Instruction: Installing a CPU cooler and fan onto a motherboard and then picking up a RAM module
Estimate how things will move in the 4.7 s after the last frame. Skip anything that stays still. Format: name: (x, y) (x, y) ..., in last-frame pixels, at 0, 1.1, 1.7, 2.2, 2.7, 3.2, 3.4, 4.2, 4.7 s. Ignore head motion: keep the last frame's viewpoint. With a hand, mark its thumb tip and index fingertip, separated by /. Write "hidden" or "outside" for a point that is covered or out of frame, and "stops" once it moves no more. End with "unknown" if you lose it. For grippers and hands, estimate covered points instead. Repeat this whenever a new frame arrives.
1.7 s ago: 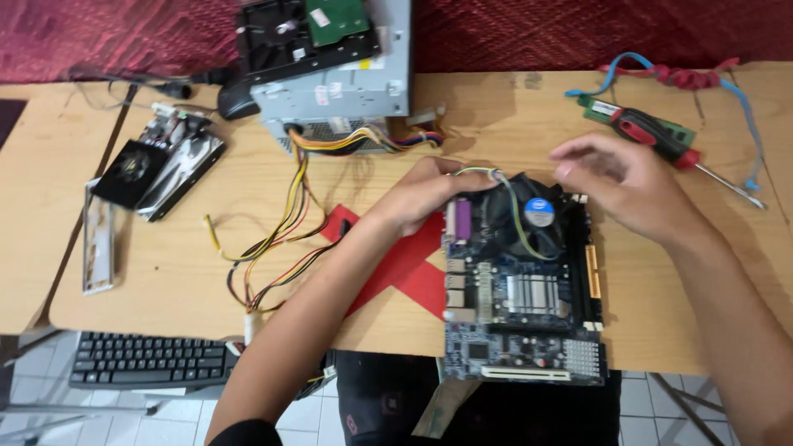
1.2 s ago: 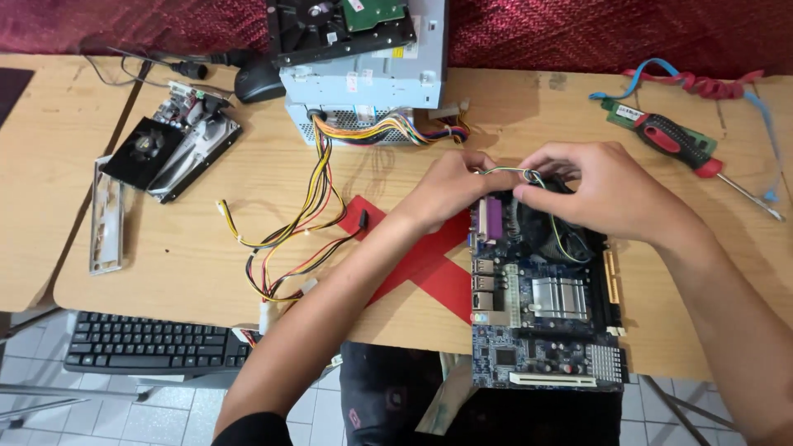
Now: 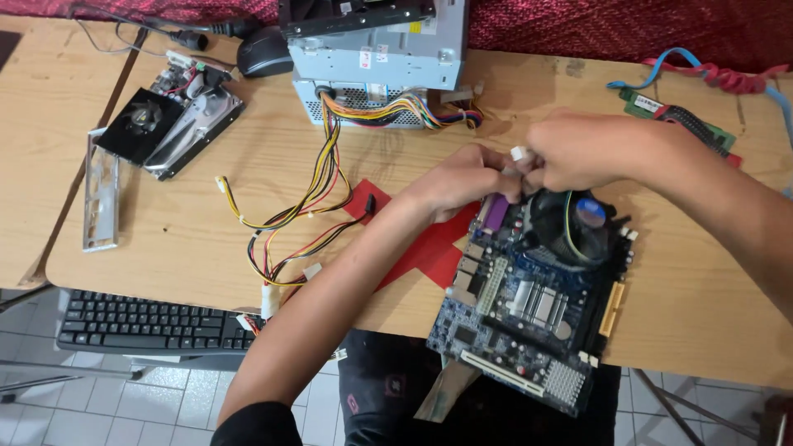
blue motherboard: (533, 292) (540, 268) stops
black Intel CPU cooler with fan: (572, 225) (582, 208) (579, 205) (578, 203) (597, 184) (578, 196) (575, 198) stops
left hand: (520, 197)/(525, 185) (534, 157)/(536, 161) (532, 155)/(536, 160) (531, 161)/(536, 160) (529, 156)/(529, 163) (527, 155)/(528, 162) stops
right hand: (535, 184)/(540, 190) (554, 252)/(550, 157) (554, 241)/(552, 151) (561, 242)/(555, 153) (580, 230)/(567, 141) (561, 239)/(538, 147) (559, 242)/(536, 150) (550, 239)/(536, 155) (548, 240)/(537, 154)

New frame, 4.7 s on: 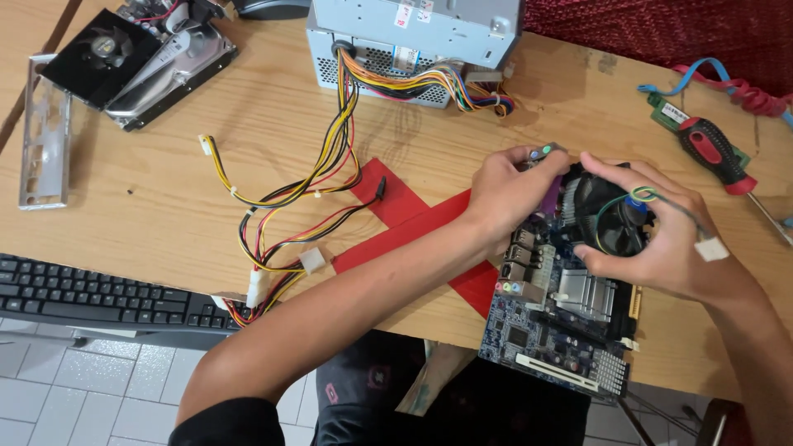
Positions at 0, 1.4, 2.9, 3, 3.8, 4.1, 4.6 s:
blue motherboard: (569, 275) (580, 257) (595, 242) (595, 242) (591, 251) (577, 253) (587, 255)
black Intel CPU cooler with fan: (608, 213) (618, 196) (622, 181) (623, 181) (617, 189) (602, 192) (611, 194)
left hand: (565, 156)/(564, 167) (571, 189)/(559, 116) (567, 212)/(547, 124) (568, 213)/(549, 126) (565, 210)/(561, 128) (564, 214)/(557, 130) (594, 227)/(562, 145)
right hand: (577, 250)/(582, 157) (578, 235)/(597, 138) (642, 232)/(647, 184) (639, 229)/(650, 181) (684, 162)/(645, 156) (649, 171)/(621, 159) (649, 163)/(635, 164)

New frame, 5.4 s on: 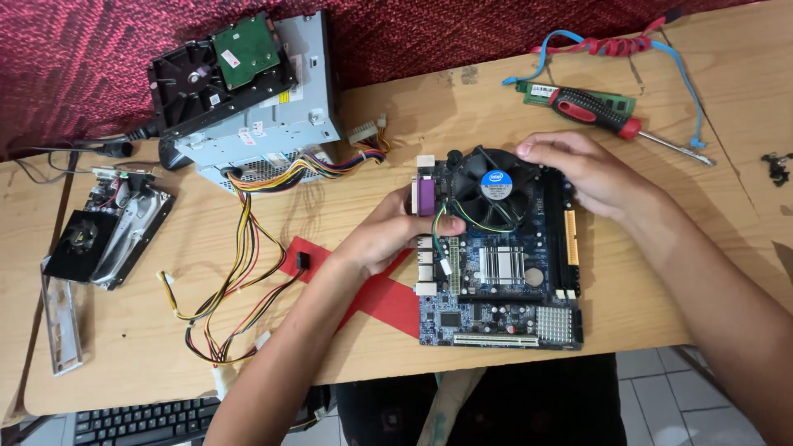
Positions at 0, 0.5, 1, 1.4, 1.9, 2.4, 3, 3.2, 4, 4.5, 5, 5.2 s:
blue motherboard: (497, 250) (497, 252) (492, 259) (478, 270) (478, 272) (485, 260) (484, 260) (485, 265) stops
black Intel CPU cooler with fan: (493, 190) (494, 192) (487, 197) (472, 210) (471, 213) (476, 199) (482, 193) (477, 204) (473, 207) (475, 208) (495, 174) (503, 169)
left hand: (472, 226)/(456, 202) (467, 230)/(455, 199) (424, 198)/(431, 192) (451, 177)/(453, 181) (444, 189)/(446, 184) (450, 160)/(448, 187) (432, 138)/(423, 188) (430, 135)/(424, 198) (434, 161)/(435, 186) (433, 163)/(426, 187) (437, 166)/(443, 154) (437, 163)/(444, 145)
right hand: (517, 154)/(513, 159) (520, 153)/(515, 157) (516, 162)/(501, 159) (497, 166)/(489, 174) (492, 174)/(485, 180) (507, 200)/(489, 134) (481, 243)/(452, 175) (476, 255)/(448, 186) (473, 256)/(445, 193) (478, 261)/(450, 195) (499, 208)/(485, 142) (505, 196)/(490, 135)

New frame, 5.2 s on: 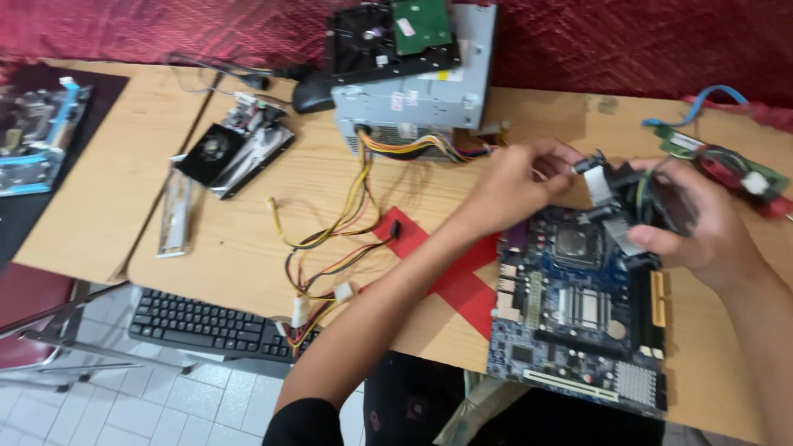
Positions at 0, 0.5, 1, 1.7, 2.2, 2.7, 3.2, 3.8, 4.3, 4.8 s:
black Intel CPU cooler with fan: (636, 204) (642, 207) (662, 200) (678, 194) (683, 196) (718, 177) (685, 172) (684, 183) (665, 195) (718, 177)
left hand: (565, 179)/(578, 164) (572, 174)/(585, 163) (584, 178)/(595, 162) (653, 249)/(684, 174) (652, 242)/(681, 205) (640, 211)/(666, 161) (648, 237)/(669, 159) (597, 152)/(600, 160) (568, 134)/(576, 129) (558, 226)/(560, 205)
right hand: (628, 232)/(630, 168) (640, 236)/(637, 169) (710, 201)/(644, 157) (760, 171)/(655, 147) (771, 174)/(661, 148) (672, 228)/(789, 119) (629, 225)/(725, 131) (621, 219)/(734, 131) (612, 245)/(708, 158) (725, 212)/(731, 109)

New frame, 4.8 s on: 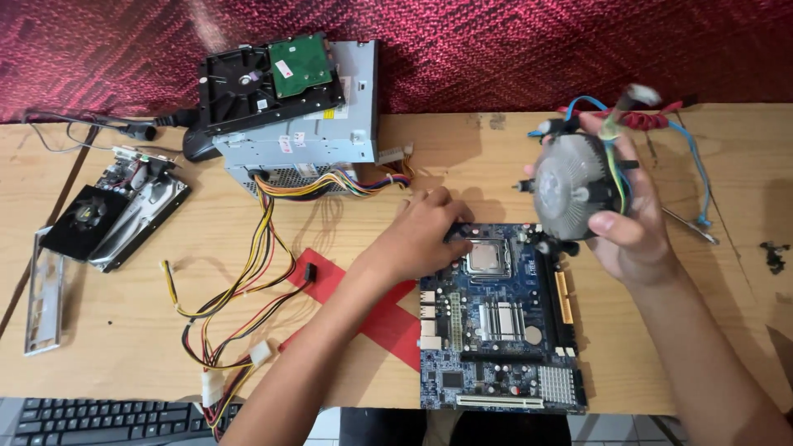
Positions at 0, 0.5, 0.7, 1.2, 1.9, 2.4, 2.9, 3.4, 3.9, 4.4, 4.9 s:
blue motherboard: (497, 310) (496, 312) (496, 312) (496, 312) (496, 312) (496, 310) (502, 296) (495, 270) stops
black Intel CPU cooler with fan: (580, 187) (494, 248) (491, 249) (484, 249) (485, 251) (491, 246) (520, 217) (592, 177) (563, 177) (560, 177) (545, 183)
left hand: (468, 244)/(467, 223) (438, 207)/(450, 211) (438, 206)/(453, 211) (442, 206)/(448, 220) (441, 224)/(452, 219) (447, 216)/(447, 230) (467, 197)/(463, 185) (459, 187)/(456, 191) (453, 171)/(465, 182) (452, 170)/(471, 187) (451, 169)/(472, 182)
right hand: (589, 219)/(580, 125) (494, 295)/(478, 204) (488, 295)/(473, 208) (481, 295)/(468, 203) (483, 298)/(467, 211) (485, 292)/(477, 206) (507, 261)/(526, 169) (606, 184)/(586, 116) (568, 200)/(565, 138) (562, 206)/(571, 132) (542, 208)/(549, 139)

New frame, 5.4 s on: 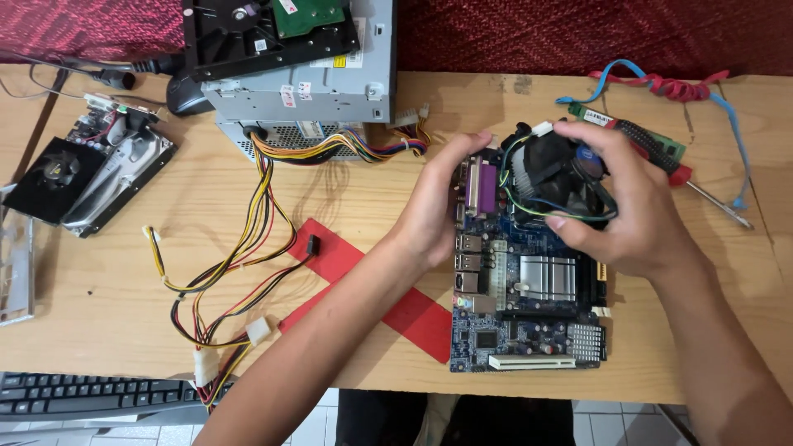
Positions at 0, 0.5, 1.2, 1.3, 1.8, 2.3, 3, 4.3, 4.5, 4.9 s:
blue motherboard: (533, 258) (530, 257) (530, 265) (531, 265) (535, 262) (531, 260) (529, 260) (526, 270) (523, 270) (513, 276)
black Intel CPU cooler with fan: (559, 177) (555, 188) (548, 206) (548, 206) (547, 201) (549, 189) (542, 196) (565, 182) (568, 134) (517, 98)
left hand: (486, 134)/(485, 148) (485, 133)/(482, 151) (506, 149)/(500, 160) (503, 149)/(499, 159) (502, 147)/(491, 150) (494, 145)/(479, 150) (493, 143)/(477, 148) (494, 153)/(500, 153) (489, 162)/(480, 158) (467, 175)/(470, 173)
right hand: (556, 220)/(562, 128) (546, 232)/(549, 134) (524, 260)/(545, 148) (523, 258)/(547, 149) (529, 251)/(538, 152) (522, 230)/(541, 144) (519, 242)/(544, 144) (541, 228)/(572, 123) (548, 176)/(579, 84) (504, 134)/(515, 62)

